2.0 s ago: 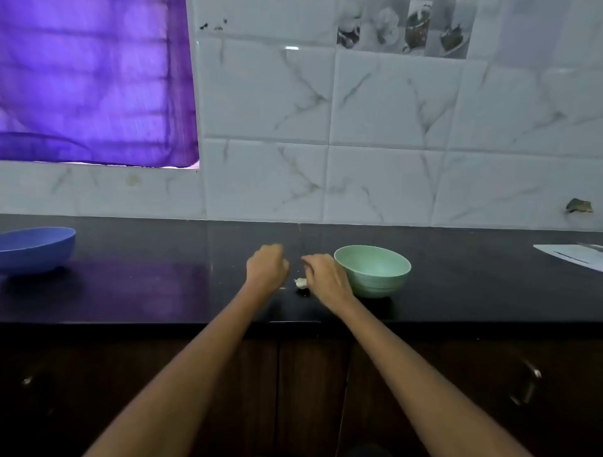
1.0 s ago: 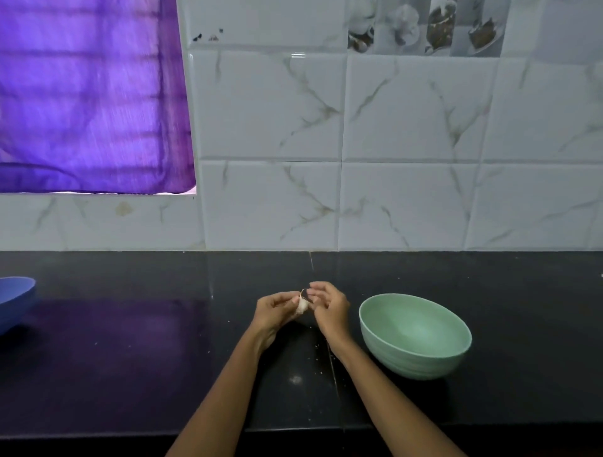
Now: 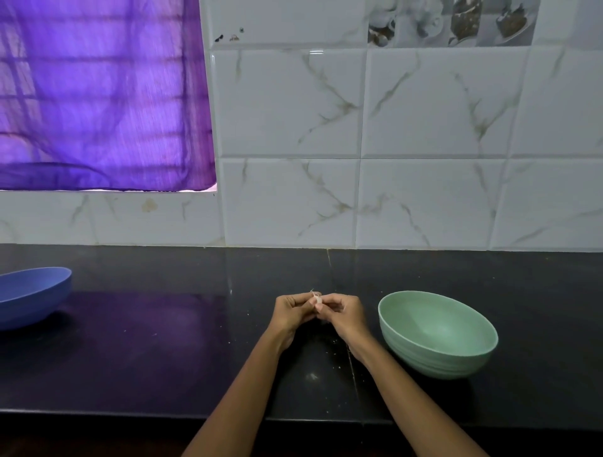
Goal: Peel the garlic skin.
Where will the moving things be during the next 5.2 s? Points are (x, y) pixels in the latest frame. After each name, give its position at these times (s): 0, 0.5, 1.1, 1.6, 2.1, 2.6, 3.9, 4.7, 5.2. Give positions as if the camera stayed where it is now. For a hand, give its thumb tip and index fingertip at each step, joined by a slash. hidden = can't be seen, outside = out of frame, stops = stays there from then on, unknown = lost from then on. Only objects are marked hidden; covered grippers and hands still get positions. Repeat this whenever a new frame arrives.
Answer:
left hand: (317, 301)/(322, 297) (320, 302)/(322, 295) (318, 303)/(322, 300) (315, 309)/(318, 302) (314, 306)/(318, 302) (314, 298)/(317, 290) (325, 308)/(328, 313) (315, 294)/(323, 309) (317, 293)/(327, 308)
right hand: (316, 306)/(312, 301) (325, 294)/(318, 293) (320, 299)/(316, 292) (321, 305)/(316, 297) (321, 305)/(316, 296) (318, 298)/(323, 283) (325, 297)/(318, 293) (320, 296)/(311, 293) (329, 297)/(313, 296)

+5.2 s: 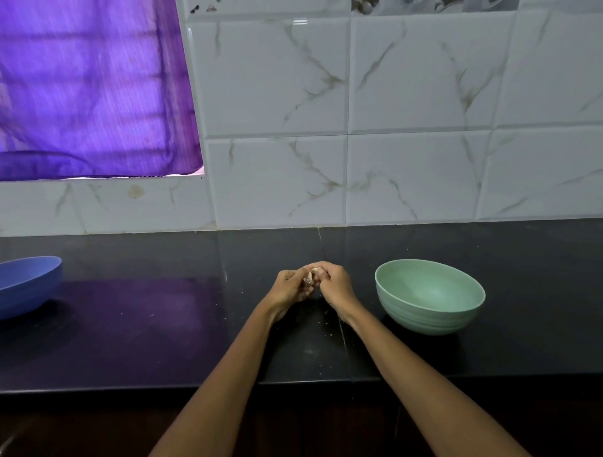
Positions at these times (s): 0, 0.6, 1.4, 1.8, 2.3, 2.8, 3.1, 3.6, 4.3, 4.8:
left hand: (309, 268)/(318, 282) (303, 276)/(313, 275) (305, 278)/(313, 288) (299, 267)/(310, 280) (303, 272)/(305, 267) (306, 270)/(309, 270) (303, 273)/(310, 267) (310, 286)/(310, 277) (309, 284)/(308, 282) (290, 277)/(300, 273)
right hand: (321, 272)/(305, 272) (306, 276)/(304, 269) (312, 278)/(300, 280) (311, 278)/(300, 270) (308, 272)/(306, 269) (308, 273)/(308, 269) (306, 272)/(309, 271) (311, 279)/(309, 279) (311, 276)/(314, 286) (323, 268)/(318, 273)

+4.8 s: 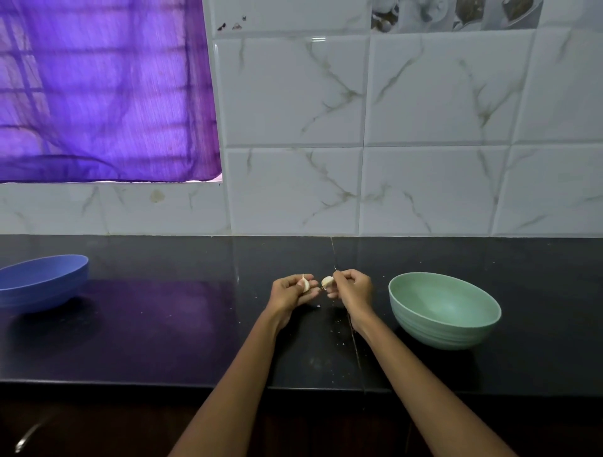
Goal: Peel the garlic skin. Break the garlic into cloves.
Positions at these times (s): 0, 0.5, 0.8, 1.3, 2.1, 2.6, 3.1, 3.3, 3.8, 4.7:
white garlic piece: (328, 282) (335, 287) (322, 286) (313, 277) (315, 273) (318, 277) (320, 284) (321, 282) (318, 279) (314, 277)
small garlic clove: (305, 285) (322, 300) (322, 300) (322, 300) (322, 300) (322, 300) (322, 300) (322, 300) hidden hidden
left hand: (304, 284)/(313, 281) (319, 290)/(319, 281) (324, 283)/(323, 279) (306, 275)/(309, 267) (314, 279)/(315, 268) (321, 285)/(321, 275) (319, 286)/(325, 278) (320, 280)/(326, 277) (316, 275)/(318, 288) (308, 271)/(324, 277)
right hand: (337, 277)/(332, 282) (341, 280)/(333, 278) (322, 281)/(321, 273) (316, 281)/(314, 277) (318, 278)/(317, 273) (323, 277)/(317, 277) (319, 277)/(320, 278) (326, 274)/(324, 278) (325, 270)/(322, 276) (318, 282)/(318, 276)

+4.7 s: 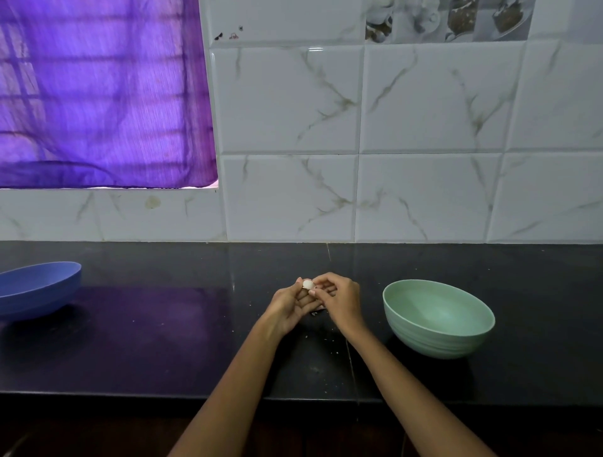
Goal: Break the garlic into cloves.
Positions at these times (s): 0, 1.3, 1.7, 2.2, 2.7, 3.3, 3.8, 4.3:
white garlic piece: (308, 285) (313, 294) (311, 293) (308, 291) (311, 286) (315, 291) (318, 298) (318, 301)
left hand: (302, 279)/(318, 285) (315, 296)/(325, 293) (314, 297)/(326, 298) (306, 289)/(320, 290) (310, 294)/(316, 286) (317, 298)/(323, 290) (316, 301)/(324, 298) (317, 303)/(323, 302)
right hand: (313, 290)/(312, 284) (315, 293)/(310, 293) (312, 296)/(312, 304) (307, 299)/(309, 291) (316, 288)/(313, 287) (317, 292)/(317, 291) (318, 296)/(319, 299) (317, 297)/(319, 300)

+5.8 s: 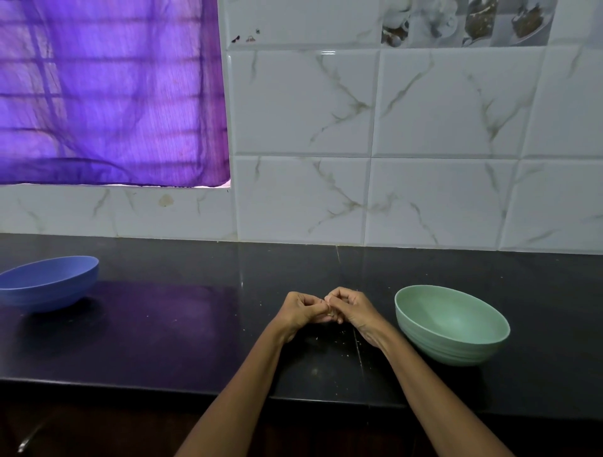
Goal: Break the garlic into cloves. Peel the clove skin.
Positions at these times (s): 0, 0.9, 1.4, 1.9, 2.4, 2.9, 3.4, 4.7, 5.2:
white garlic piece: (329, 304) (330, 303) (333, 305) (333, 303) (330, 297) (328, 307) (335, 288) (330, 297) (324, 292)
left hand: (329, 308)/(334, 312) (331, 307)/(333, 311) (331, 308)/(334, 311) (327, 297)/(330, 302) (319, 296)/(323, 300) (310, 297)/(316, 293) (305, 290)/(311, 285) (323, 301)/(322, 290) (321, 294)/(326, 291)
right hand: (325, 300)/(325, 305) (323, 320)/(330, 307) (327, 324)/(333, 308) (320, 311)/(327, 308) (332, 298)/(327, 297) (347, 295)/(340, 286) (335, 292)/(335, 288) (330, 305)/(326, 293) (322, 297)/(324, 287)

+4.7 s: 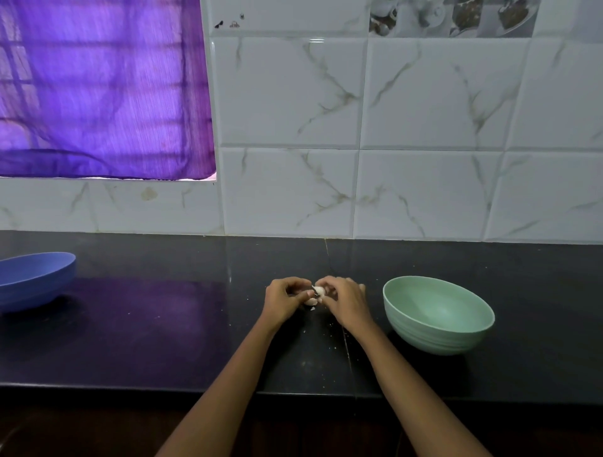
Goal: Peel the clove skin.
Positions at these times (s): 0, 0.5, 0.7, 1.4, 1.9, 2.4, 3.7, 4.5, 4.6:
white garlic piece: (318, 290) (312, 285) (312, 281) (313, 290) (312, 291) (306, 282) (311, 302) (321, 301) (327, 301)
small garlic clove: (312, 302) (312, 302) (312, 302) (312, 302) (312, 302) (312, 302) (312, 302) (339, 292) (338, 294)
left hand: (311, 294)/(310, 283) (310, 287)/(314, 284) (308, 284)/(317, 287) (311, 289)/(318, 283) (311, 291)/(317, 287) (304, 283)/(312, 279) (287, 297)/(303, 289) (312, 296)/(319, 296) (305, 289)/(313, 291)
right hand: (318, 298)/(314, 286) (310, 290)/(311, 280) (314, 291)/(311, 276) (310, 292)/(315, 289) (314, 295)/(319, 294) (320, 287)/(323, 285) (340, 292)/(335, 288) (335, 293)/(329, 292) (335, 296)/(329, 294)

